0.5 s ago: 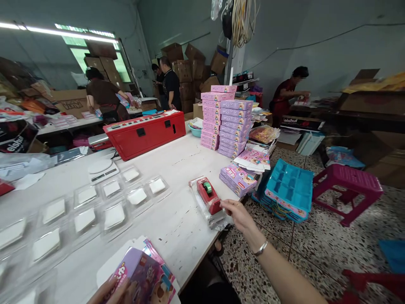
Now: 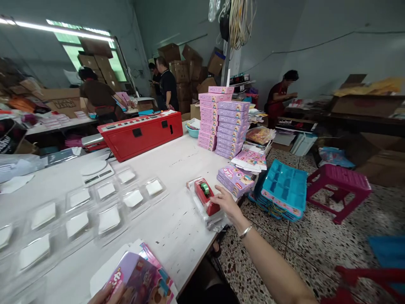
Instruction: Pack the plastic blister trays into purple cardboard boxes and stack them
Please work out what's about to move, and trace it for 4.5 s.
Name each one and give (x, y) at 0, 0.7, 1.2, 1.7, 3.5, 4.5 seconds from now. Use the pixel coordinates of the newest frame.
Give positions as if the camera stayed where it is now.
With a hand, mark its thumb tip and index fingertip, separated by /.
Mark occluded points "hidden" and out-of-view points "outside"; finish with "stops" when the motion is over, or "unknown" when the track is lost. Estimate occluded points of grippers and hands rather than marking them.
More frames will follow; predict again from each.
purple cardboard box: hidden (128, 288) (135, 275) (129, 269) (235, 172) (235, 172)
purple cardboard box: (162, 285) (162, 285) (162, 285) (162, 285) (139, 295) (133, 282)
right hand: (212, 195)/(213, 185) (154, 252)/(165, 209) (141, 264)/(169, 221) (128, 273)/(101, 261) unknown

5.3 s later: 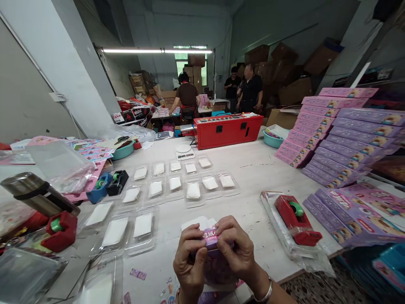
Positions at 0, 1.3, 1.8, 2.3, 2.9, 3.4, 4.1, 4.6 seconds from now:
purple cardboard box: (214, 253) hidden (184, 242) (188, 244) (194, 248) (195, 244) (197, 248) (205, 258)
clear blister tray with white contents: (227, 181) (227, 180) (247, 203) (242, 284) (234, 283) hidden hidden (209, 258)
right hand: (222, 242)/(220, 246) (219, 194)/(223, 179) (246, 223)/(242, 209) outside/(238, 293) (235, 296)/(219, 268) (222, 276)/(212, 255) (209, 276)/(202, 246) (214, 269)/(207, 258)

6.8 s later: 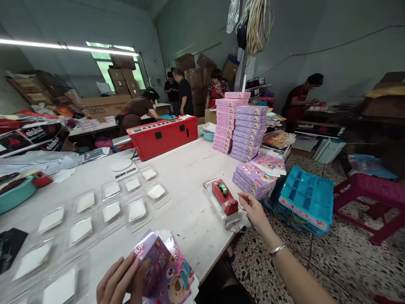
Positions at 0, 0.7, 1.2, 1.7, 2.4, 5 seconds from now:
purple cardboard box: (151, 260) (149, 261) hidden hidden (144, 260) (234, 150)
short stack of purple boxes: (252, 182) (252, 182) (252, 182) (252, 182) (252, 182) (231, 160)
right hand: (237, 195)/(236, 196) (231, 196)/(233, 201) (234, 193)/(232, 188) (240, 208)/(244, 190) (158, 248)/(179, 212) (242, 156)/(240, 158)

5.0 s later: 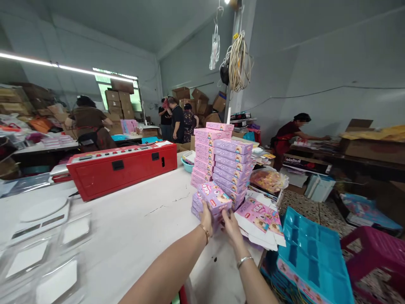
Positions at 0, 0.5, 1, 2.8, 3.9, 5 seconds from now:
short stack of purple boxes: (211, 209) (219, 206) stops
right hand: (224, 207)/(223, 206) (235, 209)/(238, 204) unknown

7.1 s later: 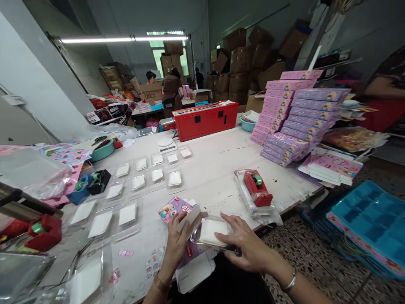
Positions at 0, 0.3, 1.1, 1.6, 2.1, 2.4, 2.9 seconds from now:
clear blister tray with white contents: (213, 232) (213, 232) (209, 232) (179, 215) (172, 212) hidden hidden
left hand: (187, 221)/(185, 214) (192, 237)/(196, 223) (198, 235)/(200, 222) (166, 214)/(170, 214) (169, 216)/(176, 207) (163, 206)/(167, 213) (174, 215)/(171, 198)
right hand: (231, 255)/(215, 239) (231, 255)/(214, 239) (200, 254)/(206, 217) (197, 223)/(204, 198) (192, 225)/(186, 211) (189, 214)/(180, 209) (186, 217)/(183, 207)

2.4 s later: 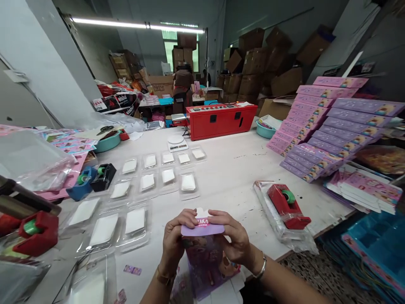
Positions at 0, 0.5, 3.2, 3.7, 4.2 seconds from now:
purple cardboard box: (203, 239) (206, 234) hidden (216, 241) (208, 239)
left hand: (187, 221)/(191, 229) (199, 233)/(197, 212) unknown
right hand: (217, 233)/(209, 228) (218, 239)/(214, 226) (305, 224)/(310, 209) (231, 229)/(235, 192) (222, 224)/(235, 201)

